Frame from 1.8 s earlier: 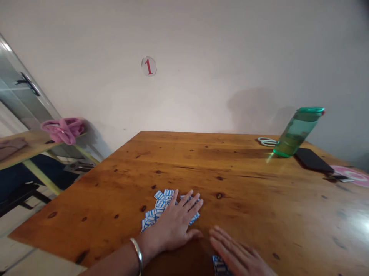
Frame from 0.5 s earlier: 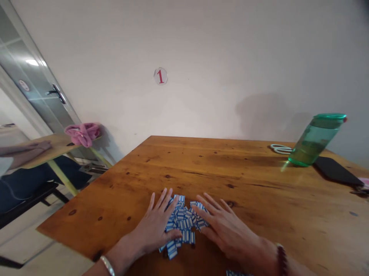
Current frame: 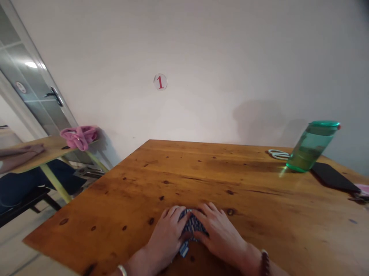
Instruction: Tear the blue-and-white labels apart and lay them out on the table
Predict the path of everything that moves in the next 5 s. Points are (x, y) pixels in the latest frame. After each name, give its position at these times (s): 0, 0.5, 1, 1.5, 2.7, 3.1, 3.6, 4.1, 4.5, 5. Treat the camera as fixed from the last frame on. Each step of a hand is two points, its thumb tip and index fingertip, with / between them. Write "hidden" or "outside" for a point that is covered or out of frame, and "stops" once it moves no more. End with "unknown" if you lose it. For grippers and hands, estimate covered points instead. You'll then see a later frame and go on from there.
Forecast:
pile of blue-and-white labels: (189, 226) (191, 233) (190, 235) (194, 231) (198, 235) (204, 235) stops
left hand: (191, 235)/(193, 215) (189, 214)/(192, 219) (189, 232)/(193, 228) (185, 241)/(185, 222) (186, 246)/(187, 232) (185, 223)/(187, 222) (186, 217)/(185, 226) (181, 196)/(182, 193) (184, 197)/(185, 193) (182, 204)/(184, 208)
right hand: (198, 233)/(192, 218) (202, 219)/(201, 219) (201, 231)/(196, 229) (204, 225)/(204, 219) (207, 231)/(203, 227) (205, 212)/(210, 224) (206, 210)/(213, 222) (209, 205)/(211, 219) (210, 204)/(211, 219) (215, 197)/(211, 211)

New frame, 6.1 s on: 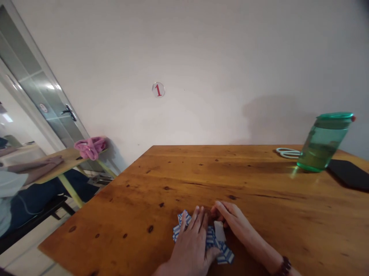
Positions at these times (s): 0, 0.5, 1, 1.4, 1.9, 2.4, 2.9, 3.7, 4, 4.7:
pile of blue-and-white labels: (205, 238) (201, 237) (199, 226) stops
blue-and-white label strip with white back: (220, 231) (225, 231) (226, 213) (240, 254) stops
small stack of blue-and-white labels: hidden hidden hidden hidden (210, 207) (210, 205) (202, 203) (197, 196) stops
left hand: (222, 251)/(212, 215) (234, 269)/(215, 218) (213, 217)/(228, 209) (218, 218)/(223, 219) (214, 206)/(211, 212) (212, 204)/(214, 205) (203, 202)/(201, 205) (201, 194)/(199, 198) (201, 195)/(199, 198) (197, 195)/(196, 196)
right hand: (215, 201)/(211, 214) (223, 226)/(214, 223) (218, 204)/(218, 204) (214, 204)/(215, 210) (210, 206)/(215, 216) (213, 202)/(214, 213) (211, 222)/(212, 229) (207, 231)/(205, 224) (209, 232)/(204, 223) (209, 224)/(205, 227)

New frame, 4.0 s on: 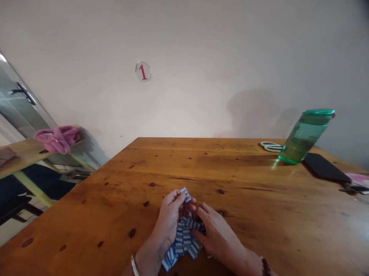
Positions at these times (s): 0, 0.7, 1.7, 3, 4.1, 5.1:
small stack of blue-and-white labels: (186, 195) (184, 194) (186, 195) (194, 200) (201, 202) (201, 204)
left hand: (190, 193)/(188, 196) (186, 193)/(185, 194) (183, 192)/(185, 193) (198, 204)/(201, 200) (206, 206)/(206, 206) (205, 206)/(207, 208)
right hand: (197, 230)/(192, 221) (197, 222)/(193, 225) (203, 200)/(207, 212) (208, 197)/(210, 204) (205, 200)/(210, 207) (203, 202)/(209, 209)

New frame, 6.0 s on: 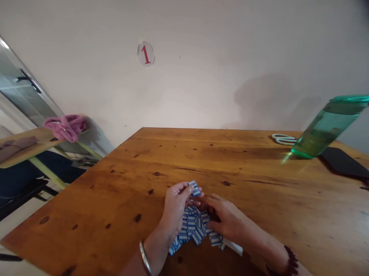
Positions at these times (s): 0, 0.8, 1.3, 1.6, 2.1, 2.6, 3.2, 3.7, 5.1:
small stack of blue-and-white labels: (195, 189) (197, 192) (198, 192) (201, 196) (206, 200) (206, 200) (196, 189) (196, 189) (208, 202)
left hand: (197, 186)/(197, 187) (200, 187)/(201, 190) (202, 190)/(203, 193) (206, 194)/(207, 198) (208, 198)/(212, 201) (213, 198)/(214, 203) (199, 186)/(200, 187) (198, 186)/(200, 188) (215, 198)/(216, 205)
right hand: (212, 224)/(202, 213) (206, 210)/(208, 215) (206, 200)/(210, 208) (208, 199)/(215, 206) (209, 193)/(214, 201) (208, 194)/(214, 201) (212, 210)/(210, 214) (208, 221)/(201, 215) (210, 196)/(215, 204)

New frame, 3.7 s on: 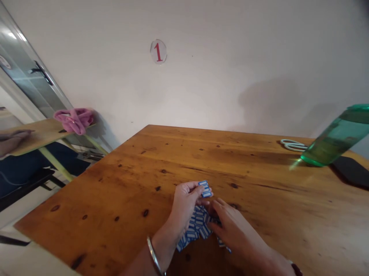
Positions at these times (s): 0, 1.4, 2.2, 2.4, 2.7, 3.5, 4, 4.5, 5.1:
blue-and-white label strip with white back: (242, 245) (242, 245) (236, 219) (235, 213) (233, 205) (224, 199) (219, 202) (218, 201) (221, 201)
small stack of blue-and-white labels: (205, 189) (217, 202) (208, 192) (209, 194) (210, 194) (213, 198) (215, 202) stops
left hand: (208, 186)/(209, 188) (224, 199)/(225, 206) (213, 189)/(212, 192) (214, 190)/(213, 193) (214, 192)/(216, 196) (219, 196)/(220, 201) (225, 200)/(225, 205) (225, 199)/(218, 201) (223, 199)/(218, 203)
right hand: (215, 222)/(207, 215) (219, 196)/(223, 205) (242, 245)/(232, 247) unknown

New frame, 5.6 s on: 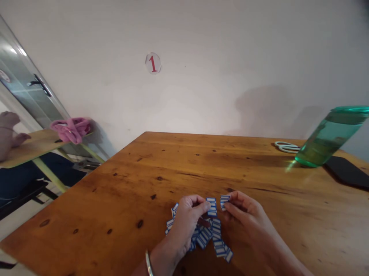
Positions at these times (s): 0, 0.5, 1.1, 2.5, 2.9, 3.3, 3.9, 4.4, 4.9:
blue-and-white label strip with white back: (225, 202) (218, 211) (216, 206) (219, 215) (218, 269) stops
small stack of blue-and-white labels: (212, 206) (214, 212) (210, 205) (204, 199) (204, 198) (204, 198) (204, 200) (214, 209) (215, 208)
left hand: (214, 203)/(209, 209) (218, 211)/(217, 214) (214, 202)/(211, 207) (206, 197)/(203, 201) (205, 196)/(202, 201) (205, 196)/(203, 200) (207, 196)/(203, 200) (217, 205)/(215, 211) (217, 206)/(216, 210)
right hand: (222, 201)/(227, 206) (219, 213)/(220, 218) (219, 205)/(222, 217) (219, 214)/(222, 218) (223, 228)/(220, 233) (222, 231)/(217, 225) (219, 216)/(221, 219) (219, 204)/(222, 203) (215, 205)/(218, 207)

